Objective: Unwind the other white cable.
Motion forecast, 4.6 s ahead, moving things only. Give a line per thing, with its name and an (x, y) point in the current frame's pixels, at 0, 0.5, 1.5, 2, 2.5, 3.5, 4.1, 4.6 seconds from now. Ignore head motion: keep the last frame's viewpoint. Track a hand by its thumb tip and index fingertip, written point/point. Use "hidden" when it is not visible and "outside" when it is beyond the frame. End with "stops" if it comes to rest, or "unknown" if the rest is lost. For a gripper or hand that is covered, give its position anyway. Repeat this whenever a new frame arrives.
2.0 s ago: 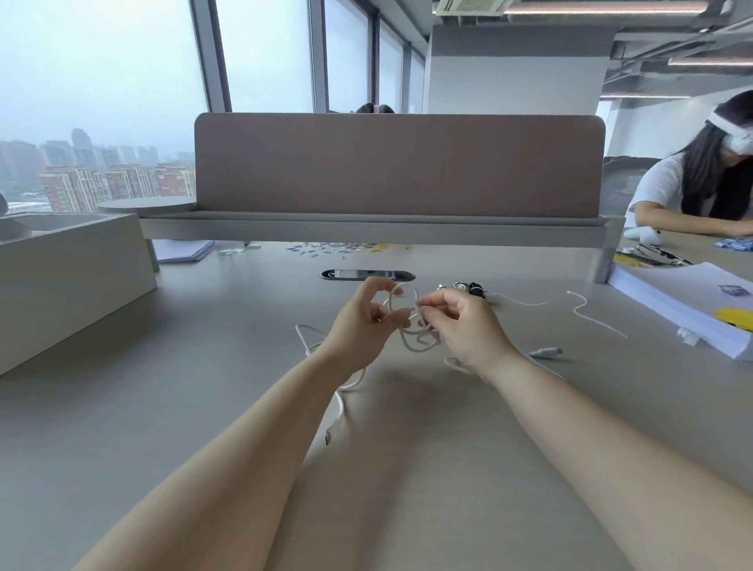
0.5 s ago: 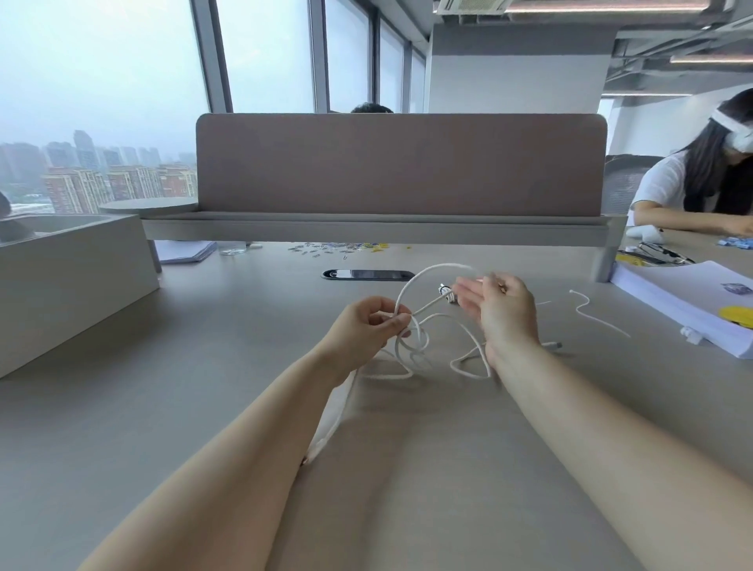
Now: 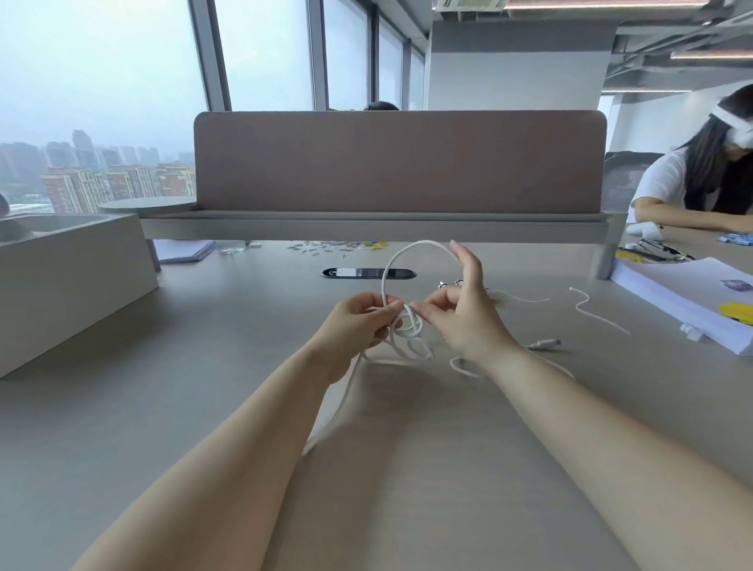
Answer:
white cable: (407, 326) (406, 325) (389, 339) (386, 314) (388, 336) (409, 332) (410, 336) (410, 351)
left hand: (398, 304)/(401, 311) (392, 306)/(392, 311) (379, 301)/(383, 309) (368, 295)/(374, 302) (373, 292)/(379, 301) (369, 281)/(372, 290) (370, 295)/(372, 301) (386, 309)/(390, 313)
right hand: (414, 304)/(449, 245) (445, 283)/(454, 266) (407, 328)/(407, 329) (430, 279)/(436, 294) (410, 313)/(419, 320) (416, 313)/(418, 311) (406, 313)/(421, 307) (393, 303)/(400, 331)

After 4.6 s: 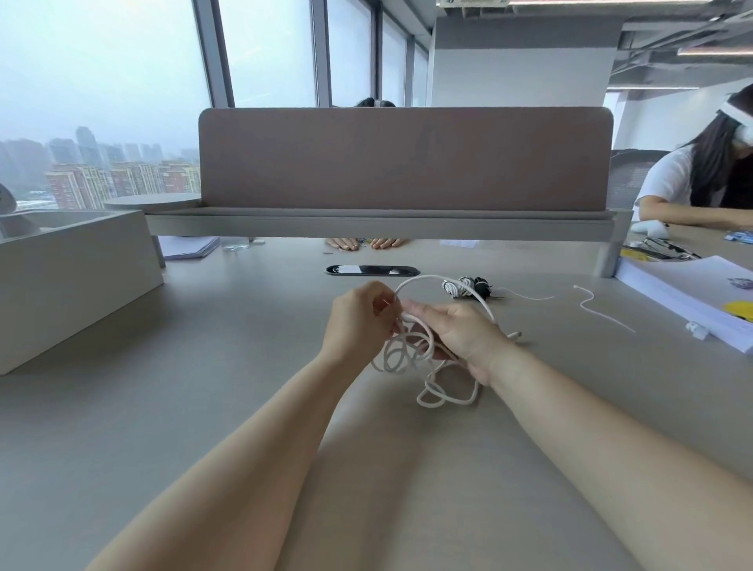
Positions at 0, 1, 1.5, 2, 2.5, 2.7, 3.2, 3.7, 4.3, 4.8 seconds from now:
white cable: (414, 347) (418, 339) (427, 339) (434, 331) (434, 337) (417, 343) (401, 338) (391, 351) (385, 339) (396, 338)
left hand: (391, 306)/(395, 309) (376, 298)/(374, 308) (351, 290)/(358, 303) (350, 282)/(338, 275) (408, 290)/(416, 301) (381, 274)/(382, 279) (376, 301)/(387, 281) (379, 280)/(378, 276) (342, 300)/(349, 278) (344, 293)/(360, 304)
right hand: (398, 300)/(404, 328) (410, 310)/(418, 316) (440, 304)/(423, 302) (437, 283)/(433, 283) (434, 298)/(420, 289) (439, 268)/(449, 280) (483, 306)/(468, 285) (424, 290)/(414, 308) (511, 258)/(490, 270) (474, 263)/(475, 301)

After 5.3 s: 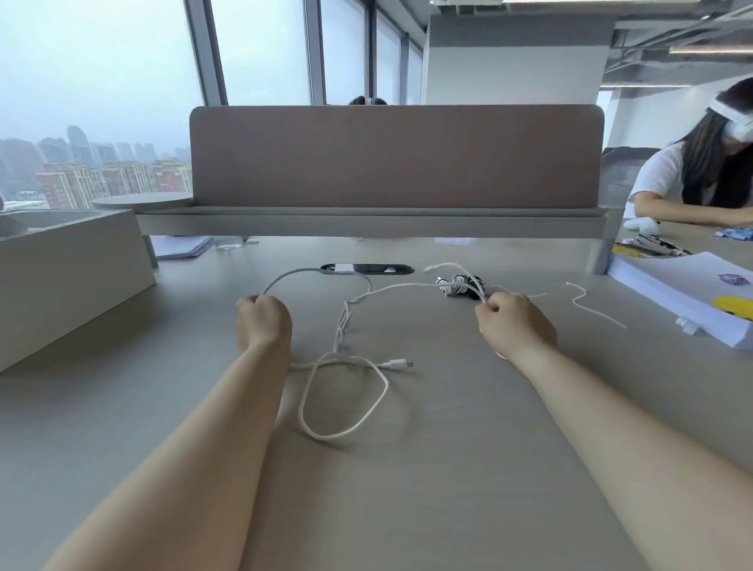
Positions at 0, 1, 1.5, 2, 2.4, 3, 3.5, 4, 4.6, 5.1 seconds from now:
white cable: (346, 334) (391, 379) (371, 349) (391, 330) (439, 351) (432, 342) (410, 335) (398, 335) (406, 335) (387, 333)
left hand: (259, 307)/(259, 302) (412, 353)/(402, 343) (302, 274)/(309, 277) (275, 321)/(275, 300) (403, 318)/(413, 298) (374, 290)/(380, 304) (342, 281)/(352, 283) (383, 274)/(387, 283) (365, 274)/(375, 287) (334, 269)/(341, 273)
right hand: (489, 306)/(492, 326) (439, 330)/(429, 312) (436, 311)/(454, 332) (477, 286)/(471, 292) (455, 266)/(441, 278) (449, 259)/(447, 280) (417, 315)/(424, 323) (394, 330)/(402, 336) (413, 314)/(415, 317) (392, 305)/(393, 305)

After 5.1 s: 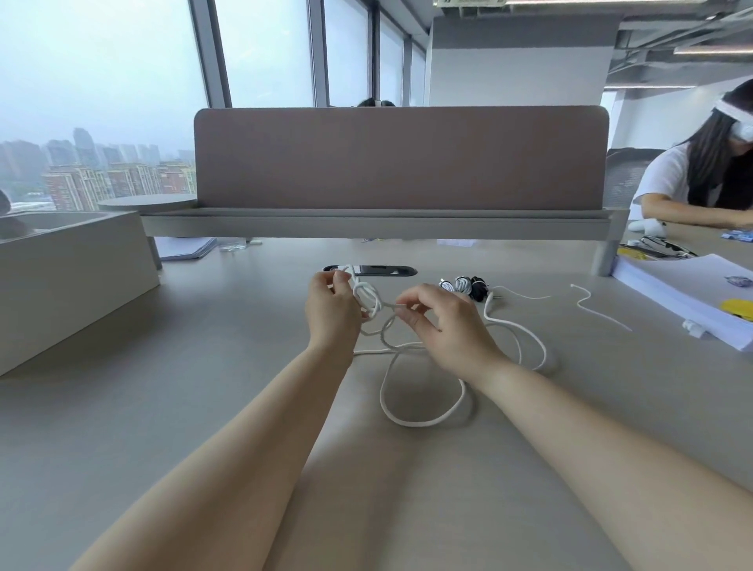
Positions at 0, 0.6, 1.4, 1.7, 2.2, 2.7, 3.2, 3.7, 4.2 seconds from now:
white cable: (391, 336) (397, 342) (408, 358) (407, 369) (396, 364) (377, 353) (376, 334) (384, 333) (378, 342)
left hand: (337, 271)/(345, 275) (364, 268)/(368, 275) (392, 281)/(391, 284) (382, 282)/(379, 285) (384, 284)/(379, 291) (358, 279)/(358, 289) (355, 276)/(355, 285) (339, 273)/(340, 280) (349, 267)/(344, 279)
right hand: (396, 307)/(397, 307) (392, 314)/(396, 322) (426, 280)/(427, 300) (427, 287)/(453, 298) (465, 286)/(458, 299) (429, 289)/(442, 266) (425, 271)/(421, 292) (490, 244)/(486, 269) (384, 344)/(400, 343)

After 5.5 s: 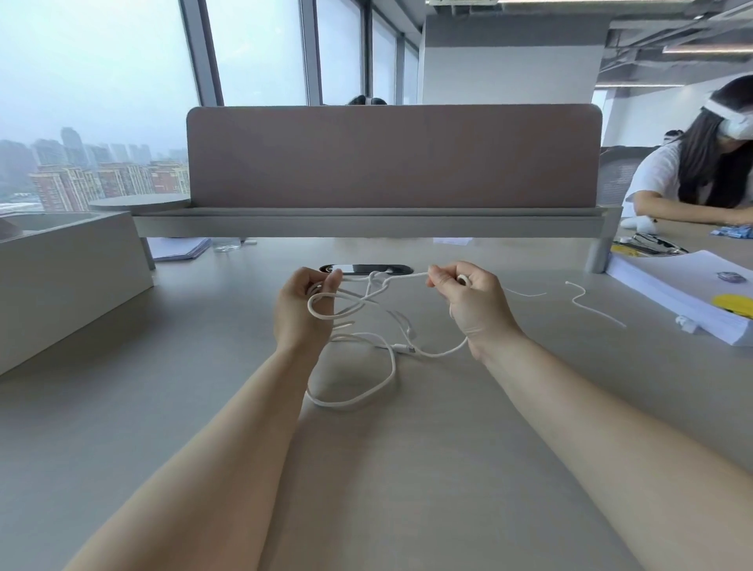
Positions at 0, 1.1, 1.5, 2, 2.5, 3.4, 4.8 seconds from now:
white cable: (369, 316) (373, 326) (369, 325) (394, 330) (405, 359) (423, 336) (421, 339)
left hand: (338, 270)/(332, 290) (316, 288)/(336, 278) (316, 283)/(335, 275) (363, 276)/(376, 274) (336, 289)/(352, 283) (368, 280)/(379, 282) (404, 287)/(408, 295)
right hand: (432, 267)/(434, 287) (447, 272)/(444, 282) (466, 286)/(466, 294) (397, 311)/(401, 307) (479, 252)/(479, 267) (421, 267)/(425, 283) (414, 277)/(410, 291)

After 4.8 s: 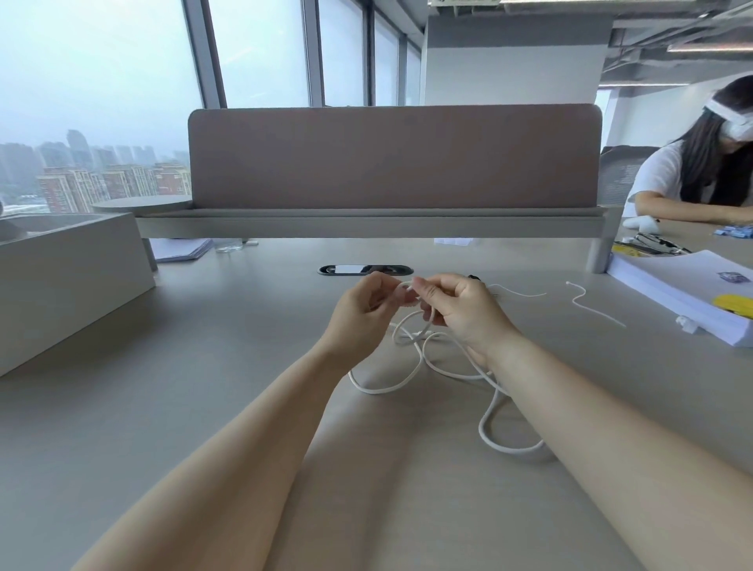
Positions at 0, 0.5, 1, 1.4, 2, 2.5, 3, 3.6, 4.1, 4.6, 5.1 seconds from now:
white cable: (419, 339) (407, 331) (430, 321) (418, 323) (409, 322) (429, 329) (418, 347) (422, 342) (411, 321) (418, 321) (424, 331)
left hand: (402, 288)/(405, 295) (364, 289)/(376, 294) (343, 264)/(351, 264) (313, 275)/(323, 274) (288, 314)/(292, 297) (303, 286)/(309, 300) (323, 339)/(322, 267) (361, 302)/(366, 307) (283, 297)/(298, 313) (271, 303)/(280, 311) (393, 320)/(401, 326)
right hand: (411, 278)/(407, 291) (417, 269)/(429, 285) (477, 250)/(496, 269) (525, 280)/(521, 278) (513, 288)/(508, 293) (516, 268)/(524, 294) (451, 294)/(451, 288) (444, 283)/(442, 293) (473, 267)/(486, 279) (488, 277)/(494, 289) (457, 272)/(469, 284)

